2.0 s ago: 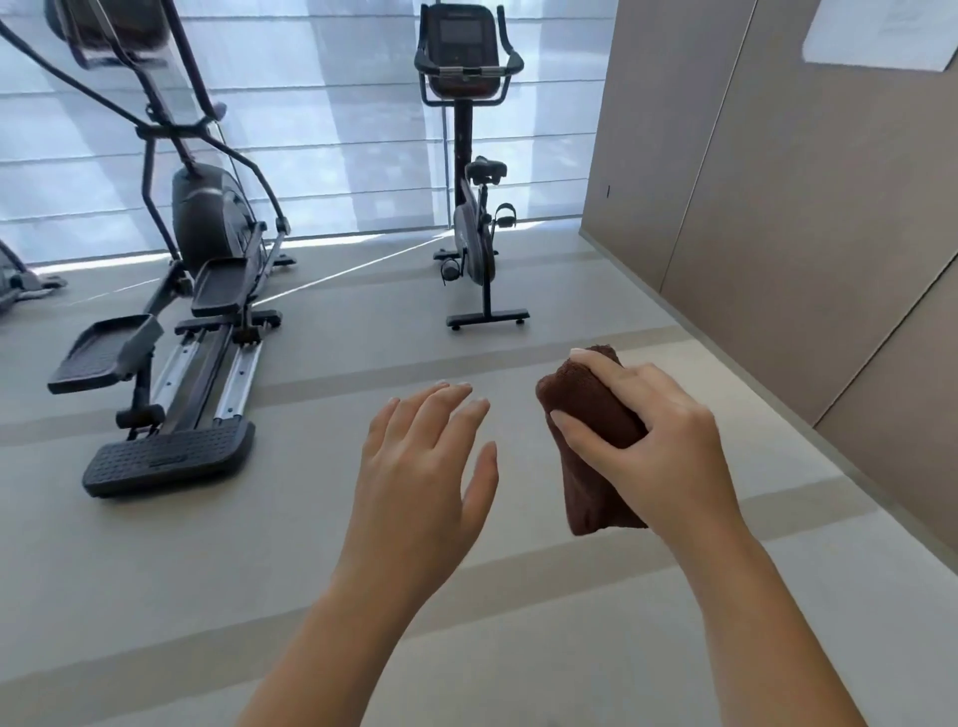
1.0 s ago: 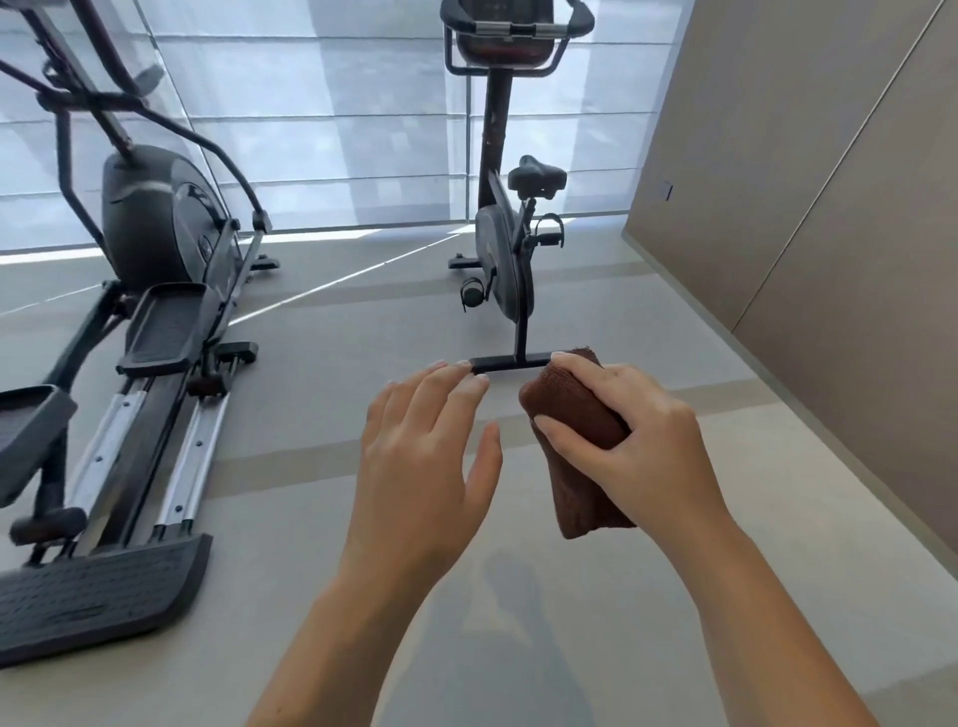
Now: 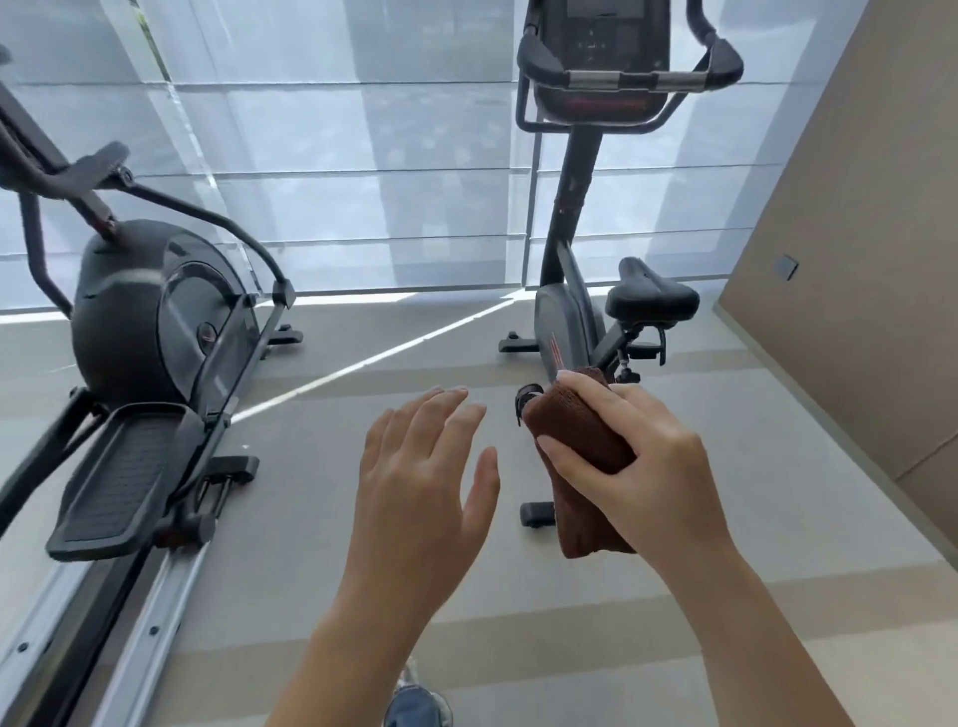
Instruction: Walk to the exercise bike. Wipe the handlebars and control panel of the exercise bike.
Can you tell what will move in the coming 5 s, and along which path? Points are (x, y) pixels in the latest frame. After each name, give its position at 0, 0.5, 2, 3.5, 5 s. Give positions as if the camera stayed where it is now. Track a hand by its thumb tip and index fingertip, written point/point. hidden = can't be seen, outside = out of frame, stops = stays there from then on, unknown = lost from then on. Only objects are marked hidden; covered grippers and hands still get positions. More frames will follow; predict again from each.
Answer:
dark reddish-brown rag: (584, 459) (432, 198) (550, 55) (550, 49) (526, 40)
left hand: (484, 446)/(473, 409) (377, 193)/(377, 186) (507, 67)/(513, 61) (523, 63)/(528, 52) (521, 43)/(537, 34)
right hand: (542, 442)/(557, 375) (411, 181)/(426, 156) (545, 42)/(562, 26) (543, 55)/(539, 33) (522, 44)/(524, 23)

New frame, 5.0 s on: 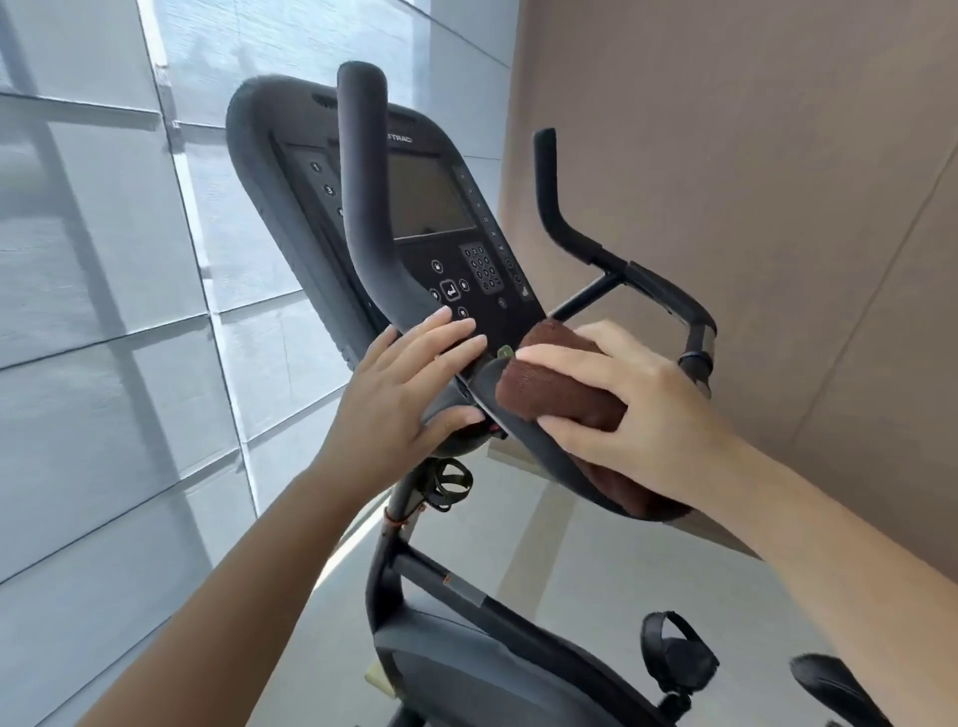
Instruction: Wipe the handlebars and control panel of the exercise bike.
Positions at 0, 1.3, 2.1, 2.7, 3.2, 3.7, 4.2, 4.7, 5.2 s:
dark reddish-brown rag: (581, 412) (670, 509) (604, 427) (605, 443) (638, 423) (662, 421) (716, 460) (499, 360) (466, 277)
left hand: (489, 396)/(480, 339) (476, 381)/(483, 346) (514, 399)/(480, 352) (550, 436)/(485, 359) (572, 446)/(493, 350) (576, 438)/(489, 355) (569, 445)/(493, 354) (439, 387)/(428, 340) (404, 316)/(375, 247)
right hand: (539, 416)/(513, 349) (634, 512)/(615, 439) (550, 421)/(533, 336) (565, 448)/(537, 377) (598, 421)/(578, 357) (635, 411)/(622, 347) (676, 450)/(668, 382) (467, 358)/(445, 291) (434, 269)/(431, 199)

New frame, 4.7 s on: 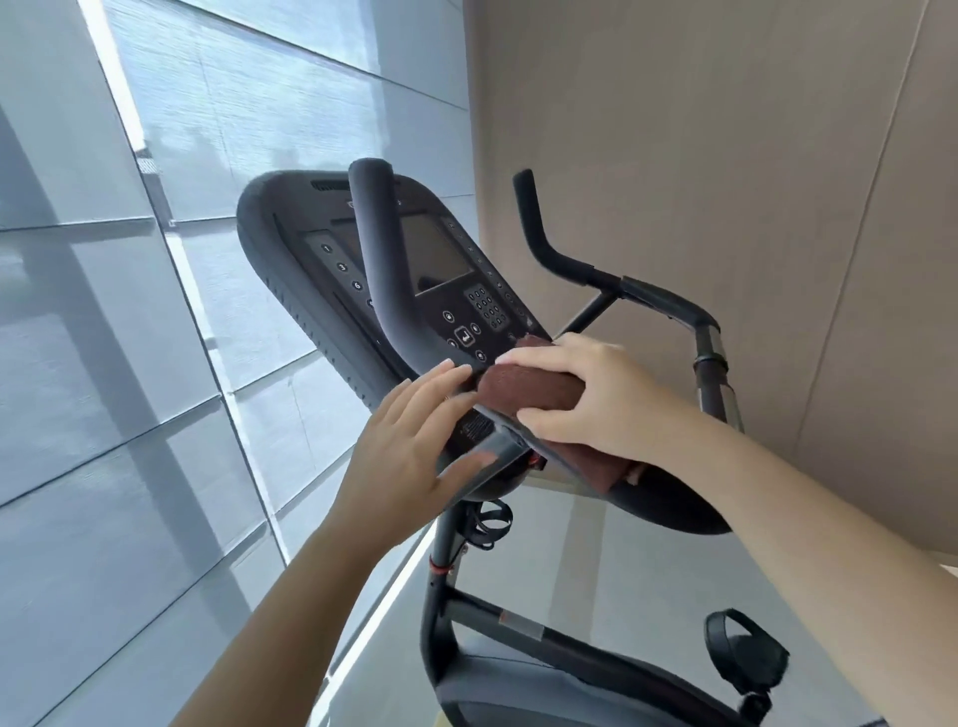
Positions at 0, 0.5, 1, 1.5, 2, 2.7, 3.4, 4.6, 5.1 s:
dark reddish-brown rag: (548, 408) (499, 334) (412, 229) (489, 338) (439, 259) (420, 280) (396, 275) (352, 246) (339, 221)
left hand: (495, 441)/(471, 397) (444, 378)/(404, 318) (450, 373)/(372, 279) (442, 380)/(374, 287) (449, 375)/(377, 282) (421, 360)/(377, 276) (370, 347)/(371, 301) (339, 311)/(348, 299) (348, 338)/(353, 304)
right hand: (517, 410)/(487, 352) (468, 331)/(456, 270) (382, 215)/(399, 148) (462, 359)/(424, 312) (400, 258)/(383, 188) (389, 278)/(379, 218) (376, 289)/(369, 229) (350, 268)/(343, 228) (331, 218)/(330, 169)

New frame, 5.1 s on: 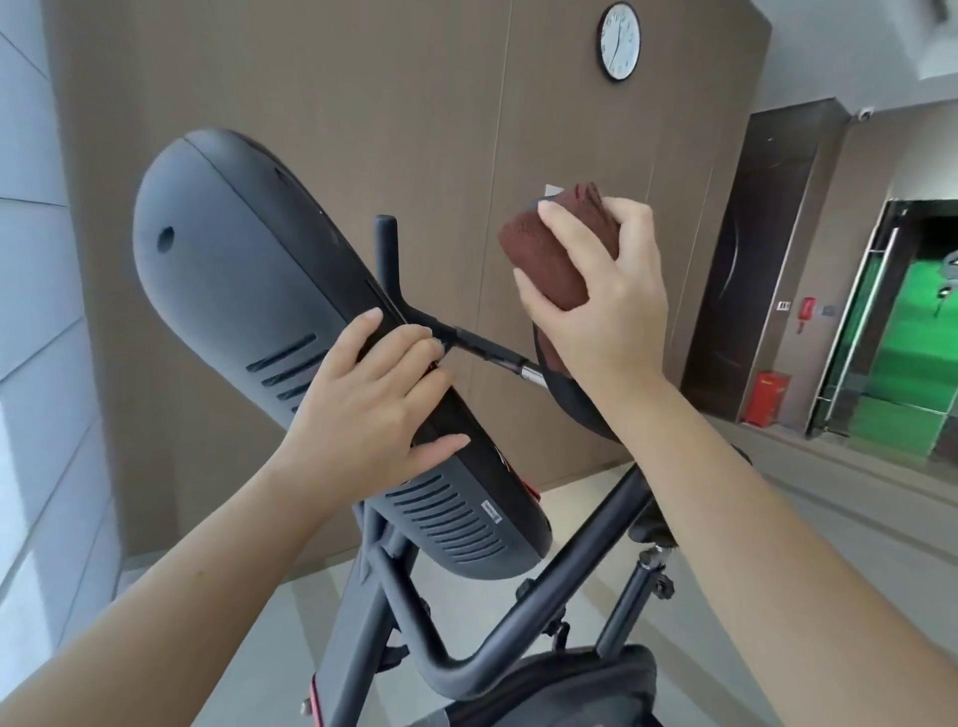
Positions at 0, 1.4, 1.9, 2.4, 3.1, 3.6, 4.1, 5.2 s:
dark reddish-brown rag: (561, 267) (620, 364) (589, 320) (551, 378) (611, 441) (618, 423) (714, 426) (764, 443)
left hand: (456, 420)/(422, 373) (449, 426)/(414, 379) (455, 427)/(416, 380) (450, 430)/(415, 379) (452, 432)/(417, 379) (462, 417)/(423, 375) (585, 445)/(562, 391) (687, 448)/(649, 419)
right hand: (531, 259)/(551, 202) (581, 362)/(614, 294) (554, 320)/(557, 243) (541, 411)/(518, 360) (598, 464)/(583, 420) (591, 410)/(628, 356) (684, 409)/(690, 353) (739, 444)/(726, 404)

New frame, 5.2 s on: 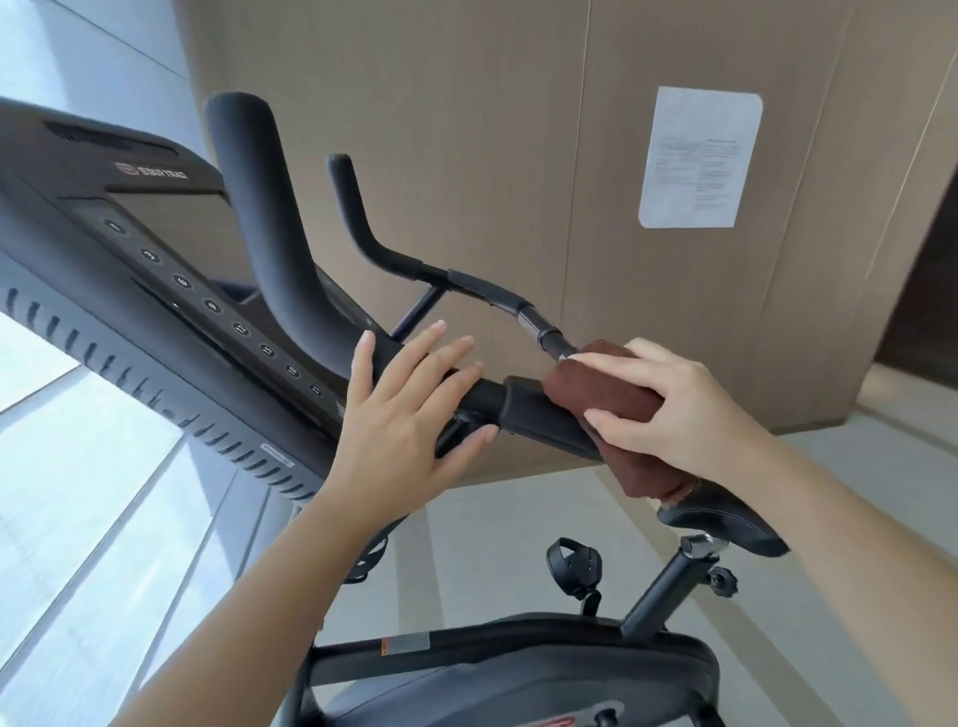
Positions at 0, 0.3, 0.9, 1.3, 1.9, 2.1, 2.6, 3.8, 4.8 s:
dark reddish-brown rag: (617, 414) (564, 382) (604, 388) (660, 436) (507, 570) (489, 511) (600, 534) (690, 431) (626, 380)
left hand: (490, 409)/(469, 371) (499, 407)/(473, 372) (495, 402)/(474, 372) (496, 402)/(475, 373) (494, 403)/(475, 373) (484, 402)/(474, 371) (487, 401)/(475, 374) (576, 440)/(521, 395) (651, 415)/(583, 394)
right hand: (586, 412)/(560, 356) (534, 374)/(520, 315) (572, 375)/(563, 319) (638, 406)/(637, 358) (502, 521)/(545, 494) (487, 464)/(534, 448) (583, 488)/(633, 471) (662, 412)/(651, 381) (607, 385)/(582, 345)

